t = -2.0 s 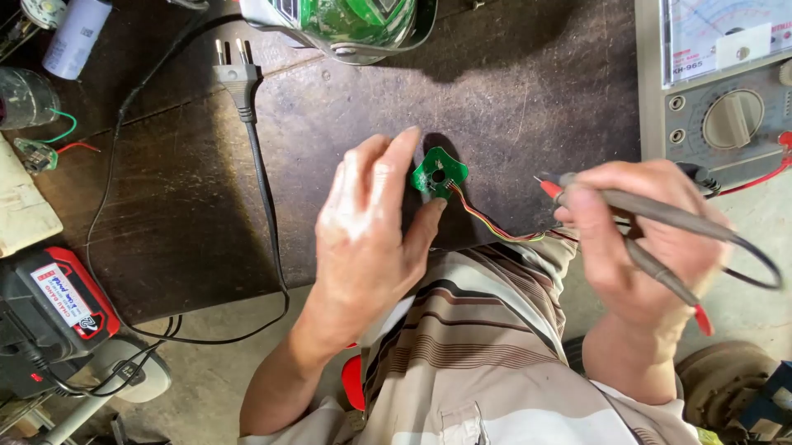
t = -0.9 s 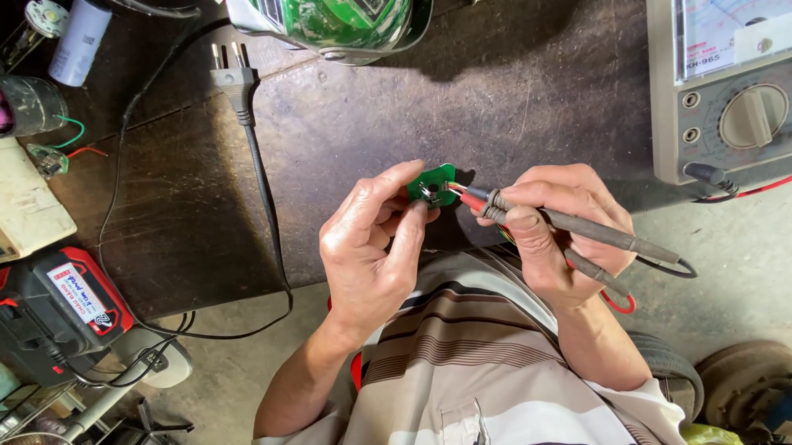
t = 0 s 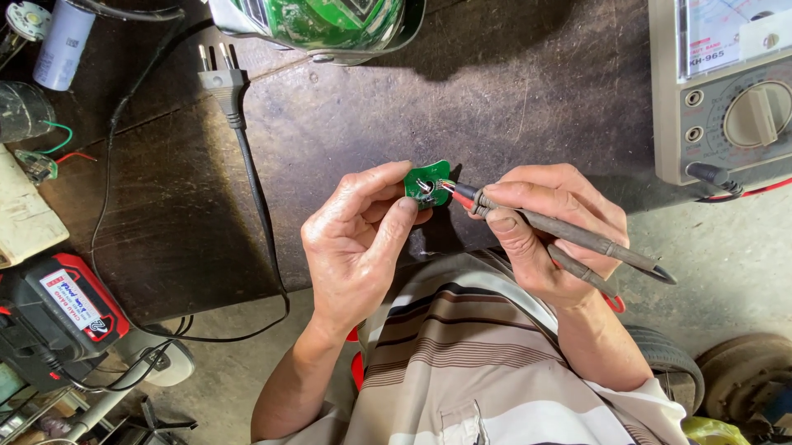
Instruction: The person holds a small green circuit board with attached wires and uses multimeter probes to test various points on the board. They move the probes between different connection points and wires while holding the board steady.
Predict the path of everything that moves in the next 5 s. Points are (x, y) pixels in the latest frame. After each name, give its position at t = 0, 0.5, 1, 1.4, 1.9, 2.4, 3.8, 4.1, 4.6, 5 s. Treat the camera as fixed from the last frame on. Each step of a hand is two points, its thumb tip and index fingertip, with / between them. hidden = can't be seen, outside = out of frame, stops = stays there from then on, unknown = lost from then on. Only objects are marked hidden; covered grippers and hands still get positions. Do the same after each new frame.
small green circuit board with wires: (427, 184) (431, 183) (433, 183) (434, 185) (435, 184) (433, 182) (440, 180) stops
pair of red and black multimeter probes: (557, 241) (556, 238) (558, 238) (560, 231) (569, 215) (563, 198) stops
left hand: (410, 203)/(409, 171) (415, 202)/(413, 172) (416, 201)/(418, 176) (419, 204)/(421, 181) (418, 202)/(418, 177) (416, 200)/(416, 174) (421, 197)/(424, 165) (420, 196)/(425, 166) (420, 193)/(421, 161) (423, 176)/(421, 168)
right hand: (497, 209)/(496, 189) (500, 203)/(492, 186) (500, 203)/(493, 189) (495, 199)/(500, 179) (512, 195)/(514, 181) (503, 168)/(503, 165) (495, 173)/(489, 169) (500, 171)/(493, 166) stops

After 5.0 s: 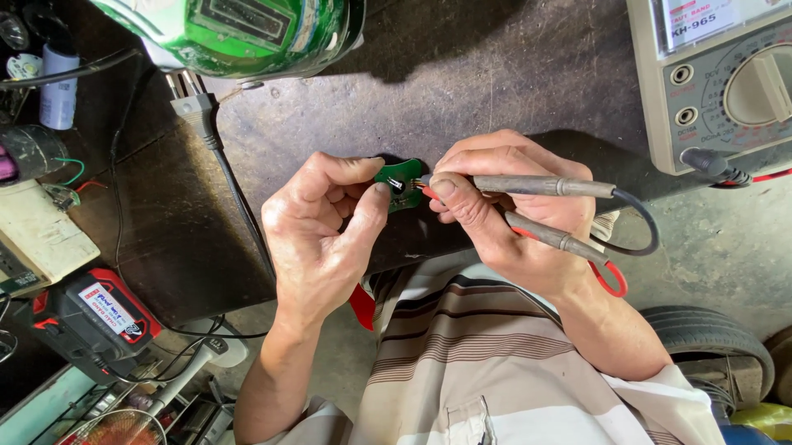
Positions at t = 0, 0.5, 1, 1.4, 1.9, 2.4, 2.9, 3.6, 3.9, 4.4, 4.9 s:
small green circuit board with wires: (402, 184) (401, 182) (402, 181) (403, 182) (403, 182) (401, 183) (403, 183) (402, 184) (398, 190) (386, 211) (363, 219)
pair of red and black multimeter probes: (520, 205) (521, 201) (521, 200) (523, 200) (522, 206) (521, 205) (520, 203) (520, 211) (517, 222) (524, 244) (524, 248)
left hand: (381, 186)/(378, 179) (384, 191)/(378, 177) (386, 186)/(380, 173) (383, 189)/(379, 174) (385, 188)/(373, 165) (383, 189)/(375, 166) (384, 190)/(374, 167) (390, 198)/(381, 163) (390, 206)/(383, 187) (391, 236)/(369, 209) (367, 244)/(359, 229)
right hand: (441, 179)/(439, 179) (442, 176)/(439, 175) (444, 177)/(442, 172) (444, 177)/(442, 173) (440, 182)/(442, 174) (440, 181)/(442, 173) (439, 183)/(443, 174) (440, 188)/(444, 178) (439, 200)/(441, 190) (456, 219)/(464, 204) (476, 226)/(487, 210)

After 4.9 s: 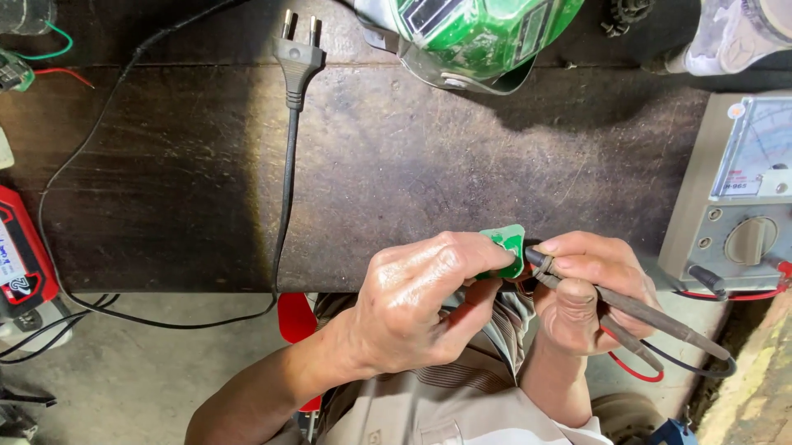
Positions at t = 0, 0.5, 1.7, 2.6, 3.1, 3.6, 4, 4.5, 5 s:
small green circuit board with wires: (502, 251) (508, 251) (497, 225) (496, 222) (499, 222) (500, 223) (502, 221) (513, 215) (515, 214)
pair of red and black multimeter probes: (613, 314) (616, 313) (621, 288) stops
left hand: (490, 274)/(504, 260) (493, 270)/(509, 262) (493, 231)/(488, 228) (482, 231)/(491, 226) (489, 230)/(489, 228) (490, 233)/(492, 228) (492, 231)/(490, 231) (513, 216)/(502, 219) (519, 216)/(504, 223)
right hand: (577, 284)/(566, 270) (579, 286)/(566, 268) (567, 252)/(563, 243) (562, 250)/(560, 241) (564, 246)/(558, 240) (563, 250)/(561, 242) (560, 248)/(562, 236) stops

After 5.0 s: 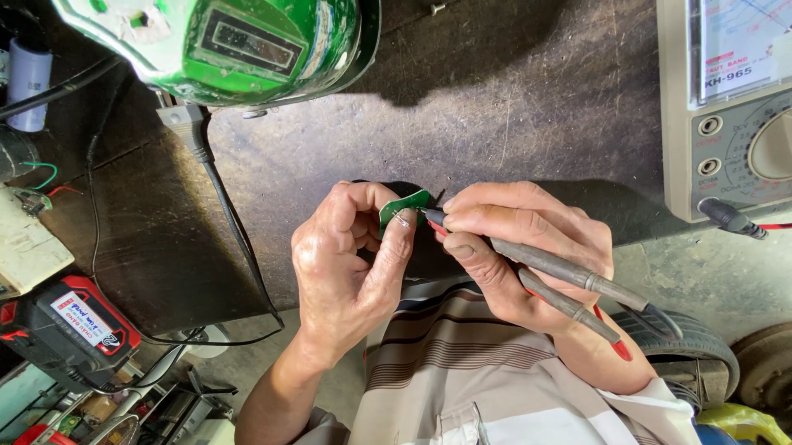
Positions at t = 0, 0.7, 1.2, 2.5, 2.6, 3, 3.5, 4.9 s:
left hand: (406, 212)/(400, 220) (405, 212)/(397, 219) (406, 212)/(396, 219) (406, 208)/(396, 217) (406, 209)/(395, 219) (407, 208)/(396, 219) (414, 228)/(396, 215) (387, 213)/(386, 214)

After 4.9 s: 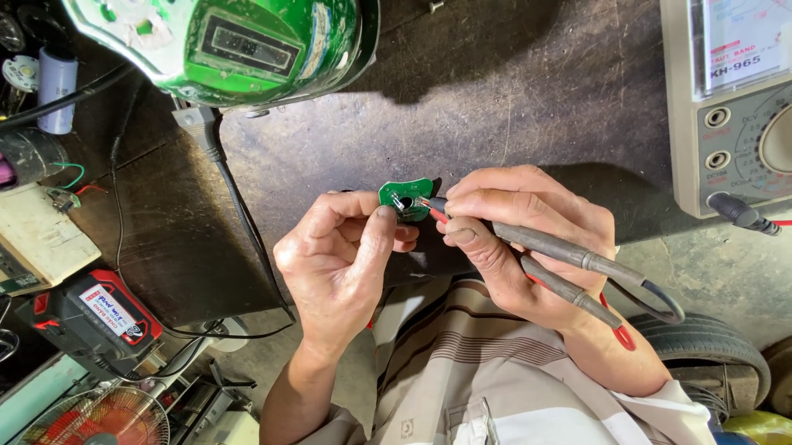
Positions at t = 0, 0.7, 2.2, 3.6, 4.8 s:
small green circuit board with wires: (406, 200) (403, 201) (402, 201) (400, 203) (387, 215)
pair of red and black multimeter probes: (530, 252) (528, 252) (518, 256) (563, 289) (538, 253)
left hand: (387, 210)/(386, 210) (387, 216)/(386, 221) (383, 223)/(386, 212) (437, 287)/(445, 271) (352, 231)/(354, 200)
right hand: (452, 225)/(456, 205) (447, 223)/(453, 208) (448, 227)/(454, 209) (480, 296)/(471, 269) (477, 254)/(472, 230)

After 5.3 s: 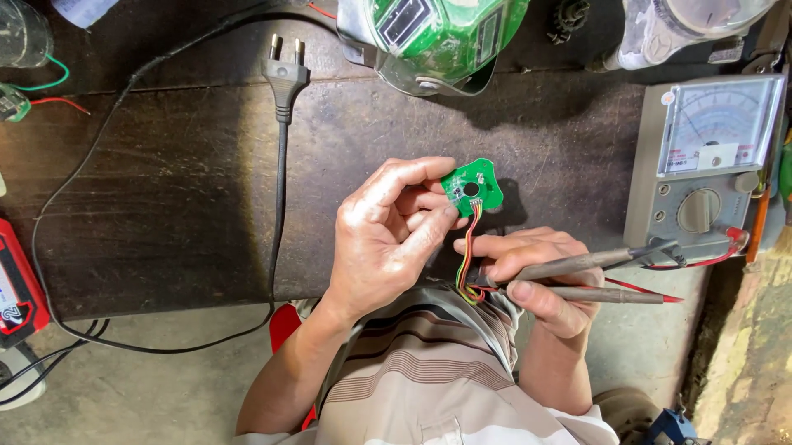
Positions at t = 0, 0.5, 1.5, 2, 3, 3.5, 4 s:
small green circuit board with wires: (471, 188) (475, 188) (479, 196) (479, 192) (460, 206) (457, 220) (445, 218)
pair of red and black multimeter probes: (569, 278) (581, 273) (595, 261) (603, 266) (577, 263) (571, 266) (547, 286)
left hand: (448, 207)/(448, 169) (454, 213)/(454, 167) (454, 219)/(459, 173) (453, 214)/(455, 170) (435, 196)/(462, 183) (457, 230)/(438, 191) (446, 228)/(450, 206)
right hand: (513, 290)/(492, 276) (529, 286)/(502, 273) (561, 274)/(537, 264) (561, 283)/(539, 284) (541, 254)/(524, 236) (526, 255)/(511, 235) (492, 244)/(487, 246)

